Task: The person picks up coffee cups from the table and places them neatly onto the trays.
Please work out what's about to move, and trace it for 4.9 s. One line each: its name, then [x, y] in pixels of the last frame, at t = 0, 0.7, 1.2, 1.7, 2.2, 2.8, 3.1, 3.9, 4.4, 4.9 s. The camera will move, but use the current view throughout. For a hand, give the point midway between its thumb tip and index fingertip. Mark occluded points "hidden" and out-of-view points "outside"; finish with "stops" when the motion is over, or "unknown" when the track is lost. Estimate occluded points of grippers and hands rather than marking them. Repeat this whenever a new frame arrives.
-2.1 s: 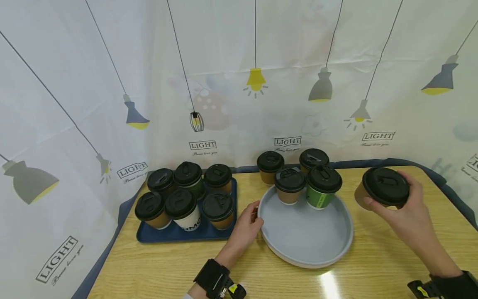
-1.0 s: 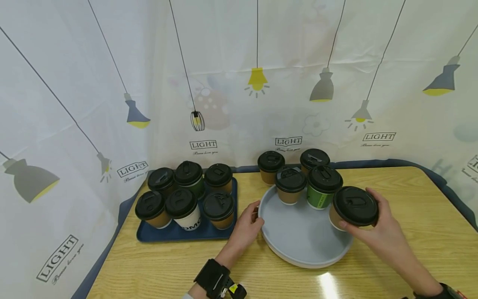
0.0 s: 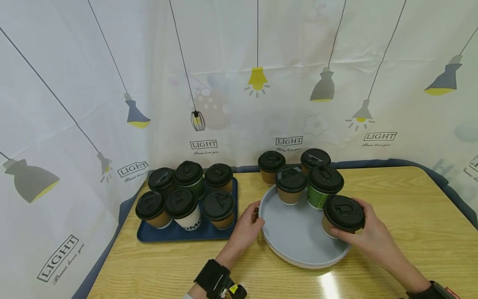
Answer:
brown coffee cup with black lid: [342, 217] [342, 216] [338, 205] [332, 196] [318, 187] [314, 185] [305, 184] [294, 184] stops
brown coffee cup with black lid: [291, 185] [291, 185] [281, 190] [276, 198] [274, 211] [276, 214] [280, 222] [289, 233] stops
green coffee cup with black lid: [324, 187] [324, 187] [311, 183] [301, 181] [286, 183] [283, 185] [277, 190] [273, 200] stops
right hand: [339, 210] [345, 207] [371, 196] [375, 190] [370, 184] [364, 182] [357, 179] [321, 159] [311, 159] [311, 159]

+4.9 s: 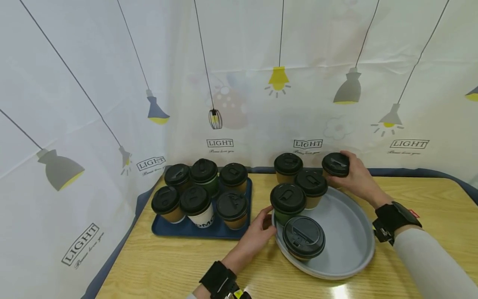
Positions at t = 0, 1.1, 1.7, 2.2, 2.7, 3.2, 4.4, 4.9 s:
brown coffee cup with black lid: [311, 189] [311, 189] [311, 189] [311, 189] [311, 189] [311, 189] [297, 194] [290, 202]
brown coffee cup with black lid: [303, 239] [303, 239] [303, 239] [303, 239] [303, 239] [303, 239] [324, 249] [340, 250]
green coffee cup with black lid: [288, 204] [288, 204] [288, 204] [288, 204] [288, 204] [288, 204] [290, 220] [298, 232]
brown coffee cup with black lid: [335, 169] [356, 180] [357, 189] [347, 199] [346, 203] [346, 203] [332, 194] [320, 192]
right hand: [330, 163] [352, 172] [351, 182] [343, 191] [341, 195] [345, 192] [366, 220] [358, 208]

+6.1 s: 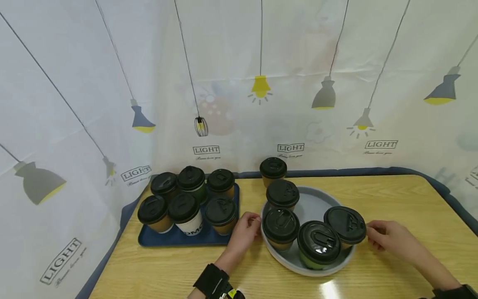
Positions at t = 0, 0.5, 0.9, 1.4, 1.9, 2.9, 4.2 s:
brown coffee cup with black lid: [281, 228] [295, 240] [303, 243] [314, 245] [326, 246] stops
brown coffee cup with black lid: [344, 228] [341, 213] [337, 206] [330, 199] [322, 194] stops
green coffee cup with black lid: [318, 246] [336, 242] [342, 237] [347, 227] [347, 218] stops
brown coffee cup with black lid: [283, 199] [278, 209] [278, 215] [280, 222] [285, 230] stops
left hand: [259, 212] [261, 219] [259, 220] [259, 227] [261, 195] [276, 162] [281, 157]
right hand: [357, 227] [354, 244] [356, 245] [350, 248] [351, 240] stops

